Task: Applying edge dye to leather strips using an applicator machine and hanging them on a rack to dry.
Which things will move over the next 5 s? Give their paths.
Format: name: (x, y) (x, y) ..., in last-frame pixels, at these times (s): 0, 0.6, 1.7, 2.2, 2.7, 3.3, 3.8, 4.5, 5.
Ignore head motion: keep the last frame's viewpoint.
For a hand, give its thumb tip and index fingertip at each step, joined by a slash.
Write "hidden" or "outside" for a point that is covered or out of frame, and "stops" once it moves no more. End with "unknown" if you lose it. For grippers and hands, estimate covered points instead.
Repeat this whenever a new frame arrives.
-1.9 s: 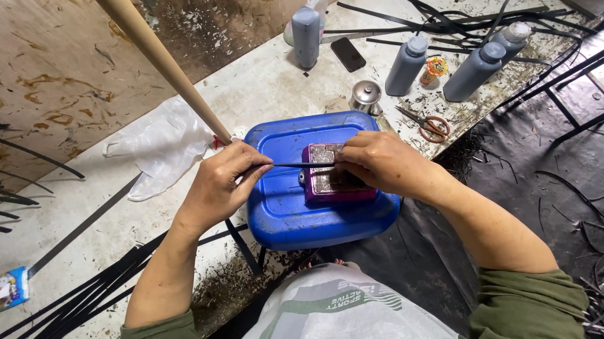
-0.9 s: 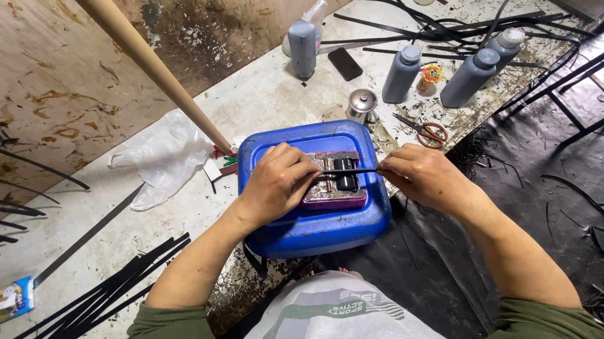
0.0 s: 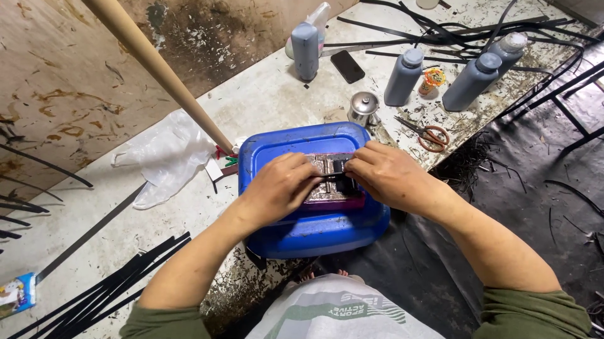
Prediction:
long black leather strip: (332, 175) (334, 175) (379, 171) (384, 168) (348, 172) (367, 171) (389, 172) (385, 168) (344, 176)
left hand: (316, 180)/(318, 177) (311, 181)/(313, 178) (331, 177)/(335, 171) (337, 178)/(342, 173) (334, 176)/(339, 175) (331, 176)/(331, 177) (334, 177)/(332, 176) stops
right hand: (349, 173)/(351, 170) (356, 173)/(361, 169) (429, 170)/(433, 167) (426, 176)/(428, 161) (352, 167)/(358, 167) (394, 167)/(394, 166) (433, 172)/(436, 171) (408, 176)/(411, 167) (349, 175)/(352, 173)

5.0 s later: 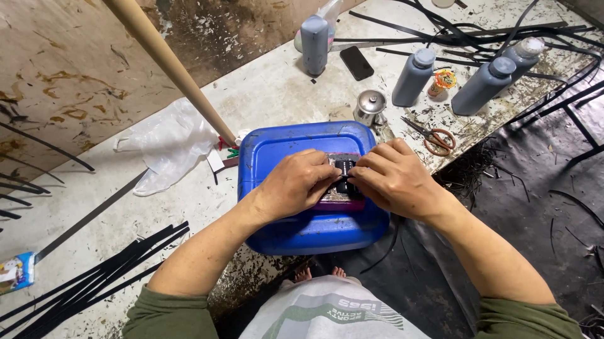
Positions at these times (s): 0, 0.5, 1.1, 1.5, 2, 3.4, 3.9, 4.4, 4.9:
long black leather strip: (345, 176) (355, 175) (379, 177) (388, 182) (378, 177) (378, 177) (391, 178) (369, 183) (344, 175)
right hand: (351, 176)/(354, 174) (369, 173)/(371, 173) (417, 179)/(419, 178) (428, 189)/(431, 189) (389, 183)/(390, 172) (415, 180)/(416, 178) (433, 189)/(435, 187) (387, 187)/(394, 179) (350, 176)/(352, 175)

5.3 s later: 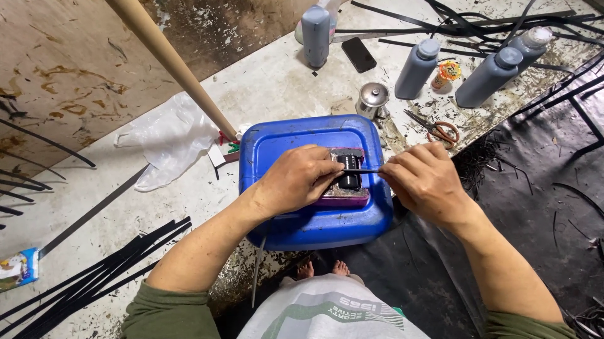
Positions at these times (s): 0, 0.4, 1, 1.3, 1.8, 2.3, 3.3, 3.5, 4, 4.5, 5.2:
long black leather strip: (363, 170) (382, 172) (393, 173) (373, 176) (346, 170) (361, 171) (397, 169) (400, 170) (407, 167) (431, 164) (469, 144)
left hand: (339, 172)/(341, 170) (339, 172)/(342, 169) (341, 174)/(340, 174) (339, 173)/(341, 170) (339, 173)/(341, 171) (339, 172)/(341, 170) (341, 174)/(340, 174) (342, 174)/(340, 173) (343, 173)/(333, 180) (340, 169)/(340, 173) (364, 171)/(363, 169)
right hand: (383, 170)/(383, 170) (417, 173)/(418, 173) (421, 190)/(429, 187) (383, 183)/(388, 172) (350, 169)/(353, 170) (378, 168)/(379, 166) (437, 166)/(441, 166) (445, 167)/(451, 168) (456, 163)/(461, 164) (481, 158)/(489, 162) (515, 145)/(528, 147)

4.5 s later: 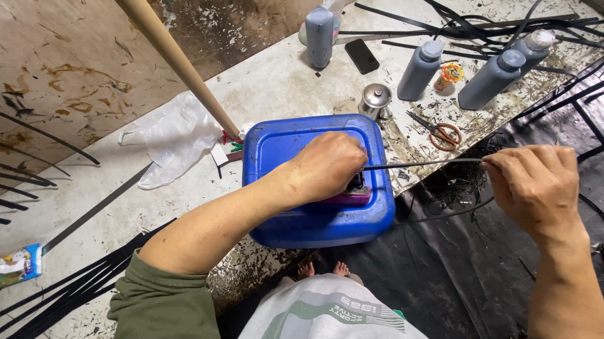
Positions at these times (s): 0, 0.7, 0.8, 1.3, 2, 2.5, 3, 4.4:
long black leather strip: (434, 162) (472, 142) (473, 139) (475, 142) (477, 144) (494, 139) (463, 178) (289, 297)
left hand: (344, 166)/(343, 170) (368, 169)/(367, 167) (368, 169)/(367, 168) (371, 171)/(368, 171) (372, 172)/(367, 171) (381, 162)/(366, 167) (357, 167)/(363, 158) (236, 286)/(228, 278)
right hand: (484, 157)/(492, 161) (519, 143)/(531, 145) (519, 143)/(534, 143) (521, 147)/(535, 144) (520, 146)/(533, 149) (559, 164)/(566, 152) (516, 209)/(524, 210) (327, 311)/(329, 309)

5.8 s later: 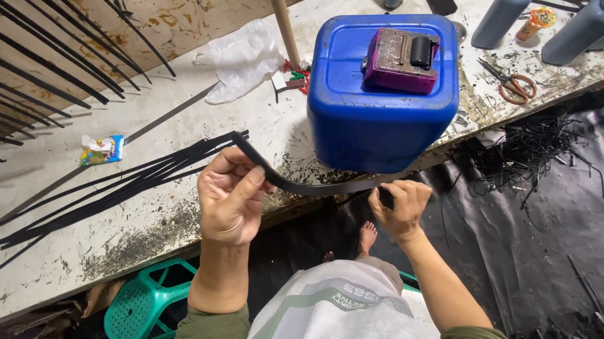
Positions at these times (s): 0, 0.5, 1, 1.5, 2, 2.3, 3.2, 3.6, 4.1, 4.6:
long black leather strip: (326, 189) (285, 197) (234, 220) (197, 261) (137, 327) (130, 326) (142, 332) outside outside outside
left hand: (258, 173)/(254, 158) (164, 209)/(157, 204) (155, 271)/(166, 272) (198, 288)/(201, 279) (168, 308)/(177, 301) (148, 316)/(163, 316) outside outside outside outside
right hand: (376, 188)/(382, 186) (362, 189)/(362, 192) (296, 201)/(301, 209) (214, 255)/(218, 255) (138, 330)/(147, 321) outside/(128, 336) (193, 286)/(185, 298) (166, 297)/(166, 306) outside (124, 316)/(128, 323)

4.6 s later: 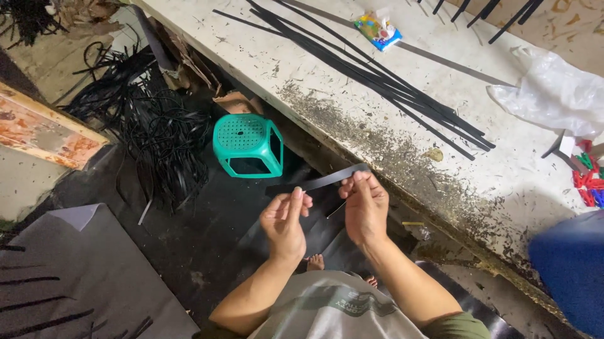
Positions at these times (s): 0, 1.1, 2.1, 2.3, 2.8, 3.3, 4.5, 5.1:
long black leather strip: (332, 178) (332, 162) (356, 154) (351, 154) (360, 151) (389, 130) (309, 83) (281, 66)
left hand: (300, 191)/(304, 195) (306, 179)/(310, 183) (302, 183)/(305, 183) (308, 176)/(309, 177) (301, 177)/(302, 180) (284, 184)/(285, 189) (318, 101)/(298, 96) (280, 72)/(281, 82)
right hand: (358, 173)/(354, 179) (333, 162)/(335, 166) (375, 146)/(378, 148) (364, 149)/(369, 151) (386, 142)/(391, 143) (395, 128)/(396, 132) (310, 135)/(320, 141) (297, 134)/(311, 137)

